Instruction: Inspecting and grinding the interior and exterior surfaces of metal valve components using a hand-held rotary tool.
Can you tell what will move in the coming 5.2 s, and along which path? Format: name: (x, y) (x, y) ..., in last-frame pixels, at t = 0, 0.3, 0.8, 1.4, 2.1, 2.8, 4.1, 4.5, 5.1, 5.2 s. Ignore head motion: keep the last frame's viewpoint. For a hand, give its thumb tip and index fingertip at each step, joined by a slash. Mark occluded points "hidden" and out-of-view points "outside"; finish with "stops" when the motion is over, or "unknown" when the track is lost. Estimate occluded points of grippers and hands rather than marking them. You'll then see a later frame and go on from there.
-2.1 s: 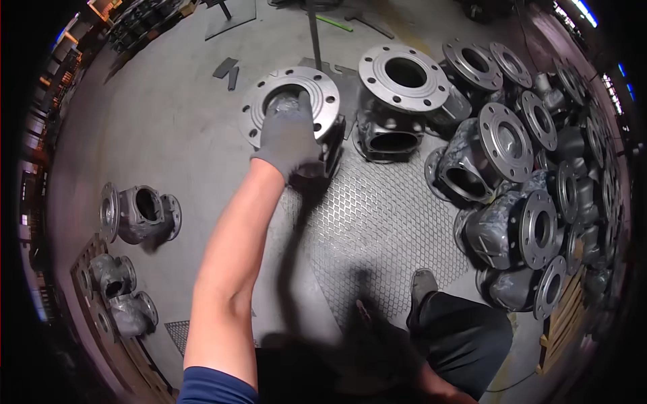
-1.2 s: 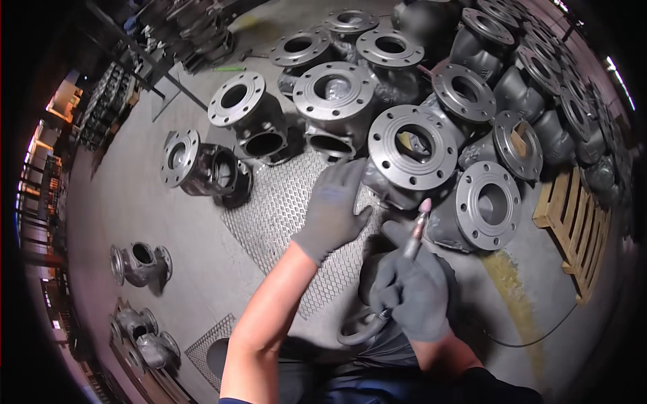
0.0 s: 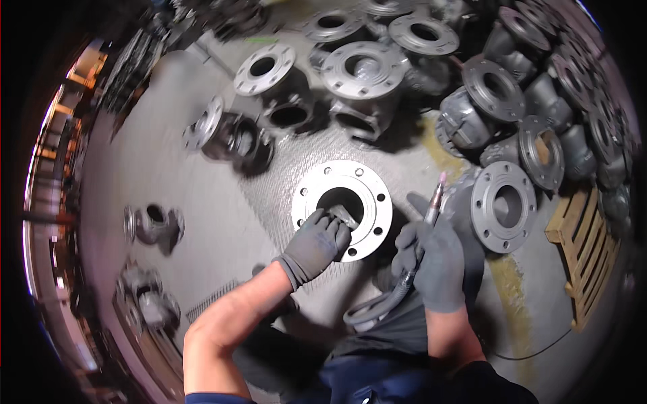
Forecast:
grey flanged valve body marked Z: (342, 210) (307, 245) (313, 253) (290, 283) (314, 250) (312, 249) (308, 233) (311, 234) (314, 262) (306, 269)
pink-tipped rotary grinder with hose: (432, 212) (368, 219) (356, 225) (303, 251) (378, 227) (335, 250) (367, 238) (358, 239) (340, 211) (323, 235)
left hand: (337, 240)/(341, 225) (304, 277)/(307, 259) (262, 259)/(247, 246) (244, 262)/(252, 267) (277, 234)/(278, 242) (277, 235)/(279, 241) (287, 200)/(292, 206) (288, 209)/(292, 216) (288, 257)/(284, 247) (278, 266)/(276, 255)
right hand: (423, 222)/(411, 203) (360, 231)/(358, 212) (343, 235)/(350, 240) (296, 268)/(304, 259) (381, 245)/(380, 220) (332, 259)/(342, 250) (387, 252)/(365, 230) (378, 252)/(356, 229) (341, 230)/(341, 211) (316, 256)/(327, 242)

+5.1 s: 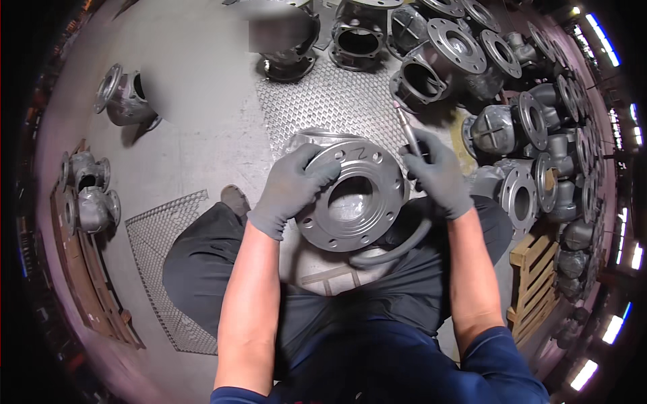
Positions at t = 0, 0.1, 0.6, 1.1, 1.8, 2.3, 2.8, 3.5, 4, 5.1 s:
grey flanged valve body marked Z: (344, 188) (331, 193) (287, 174) (282, 190) (295, 194) (294, 194) (294, 194) (300, 194) stops
pink-tipped rotary grinder with hose: (411, 139) (384, 157) (273, 189) (345, 169) (349, 174) (350, 176) (352, 176) (321, 212) stops
left hand: (335, 167)/(323, 157) (316, 174)/(307, 164) (262, 199)/(248, 201) (300, 209)/(267, 204) (323, 223)/(290, 206) (327, 224)/(294, 203) (327, 224)/(294, 206) (303, 239)/(278, 214) (299, 234)/(272, 214) (304, 228)/(274, 214)
right hand: (408, 158)/(407, 142) (372, 176)/(379, 167) (268, 213)/(277, 194) (356, 185)/(343, 158) (376, 188)/(350, 173) (366, 198)/(361, 183) (375, 198)/(355, 176) (332, 232)/(324, 201) (328, 241)/(322, 207) (321, 247)/(326, 207)

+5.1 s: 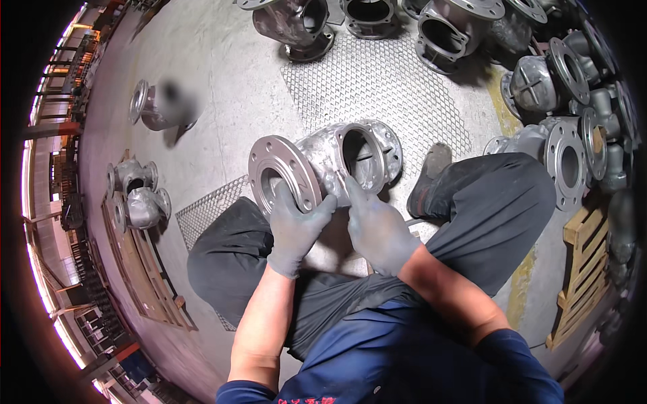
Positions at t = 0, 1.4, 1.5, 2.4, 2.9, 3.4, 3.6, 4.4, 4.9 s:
pink-tipped rotary grinder with hose: (349, 188) (365, 194) (366, 193) (359, 174) (360, 169) (335, 186) (327, 185) (334, 185) (342, 188)
left hand: (330, 201)/(300, 188) (342, 194)/(306, 187) (341, 194)/(305, 186) (312, 195)/(288, 179) (310, 196)/(288, 178) (310, 214)/(291, 183) (311, 214)/(292, 188) (309, 205)/(292, 185) (310, 195)/(295, 175)
right hand: (351, 219)/(355, 177) (381, 208)/(368, 178) (383, 203)/(368, 175) (376, 174)/(357, 169) (380, 172)/(360, 167) (343, 211)/(331, 173) (339, 209)/(327, 175) (338, 213)/(326, 177) (350, 218)/(339, 179)

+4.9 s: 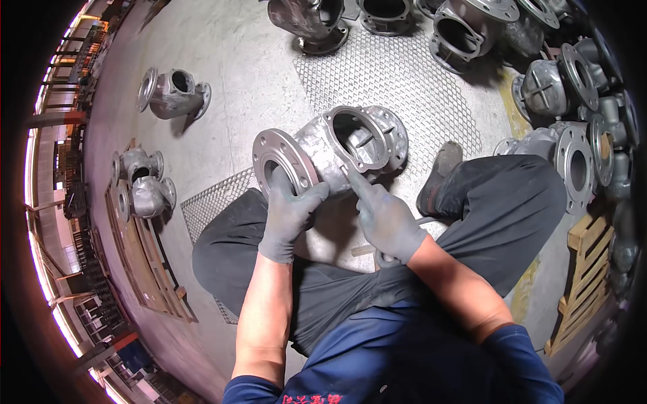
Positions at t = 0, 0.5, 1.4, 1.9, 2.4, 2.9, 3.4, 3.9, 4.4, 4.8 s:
grey flanged valve body marked Z: (330, 153) (328, 151) (328, 149) (325, 146) (317, 153) (313, 151) (317, 150) (319, 163) (317, 174) (310, 176)
pink-tipped rotary grinder with hose: (354, 182) (353, 180) (417, 152) (413, 146) (395, 138) (395, 136) (390, 132) (397, 130) (377, 142) (378, 143)
left hand: (322, 187)/(307, 167) (319, 183)/(305, 163) (315, 179)/(301, 167) (310, 168)/(299, 172) (360, 172)/(338, 179) (351, 164)/(339, 175) (339, 173)/(330, 182) (261, 188)/(271, 192) (253, 197)/(266, 199) (240, 195)/(248, 190)
right hand: (361, 212)/(351, 172) (362, 206)/(352, 166) (419, 164)/(415, 131) (415, 156)/(405, 132) (405, 155)/(396, 143) (402, 148)/(402, 147) (401, 143)/(397, 134) (405, 138)/(390, 119) (393, 152)/(378, 134) (396, 151)/(381, 138)

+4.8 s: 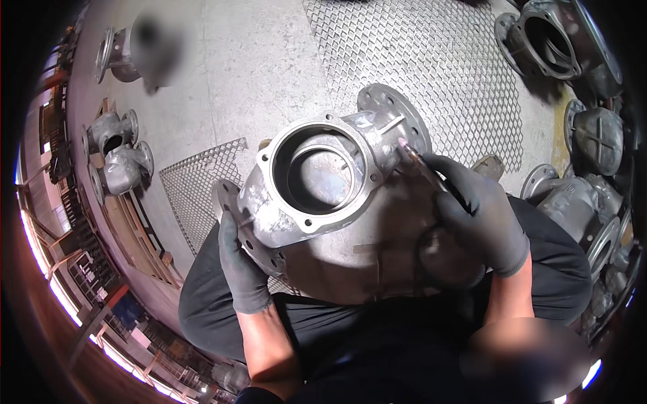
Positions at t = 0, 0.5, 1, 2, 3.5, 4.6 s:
grey flanged valve body marked Z: (319, 180) (335, 185) (351, 188) (346, 179) (352, 175) (318, 158)
pink-tipped rotary grinder with hose: (430, 173) (453, 170) (458, 185) (408, 157) (411, 176) (451, 167)
left hand: (224, 215)/(235, 191) (284, 238)/(283, 218) (346, 261)/(314, 213) (333, 235)/(302, 187) (330, 229)/(298, 185) (223, 165)/(231, 160)
right hand: (452, 196)/(434, 165) (470, 203)/(454, 161) (474, 210)/(460, 169) (416, 176)/(419, 170) (419, 177)/(418, 173) (452, 166)/(438, 161)

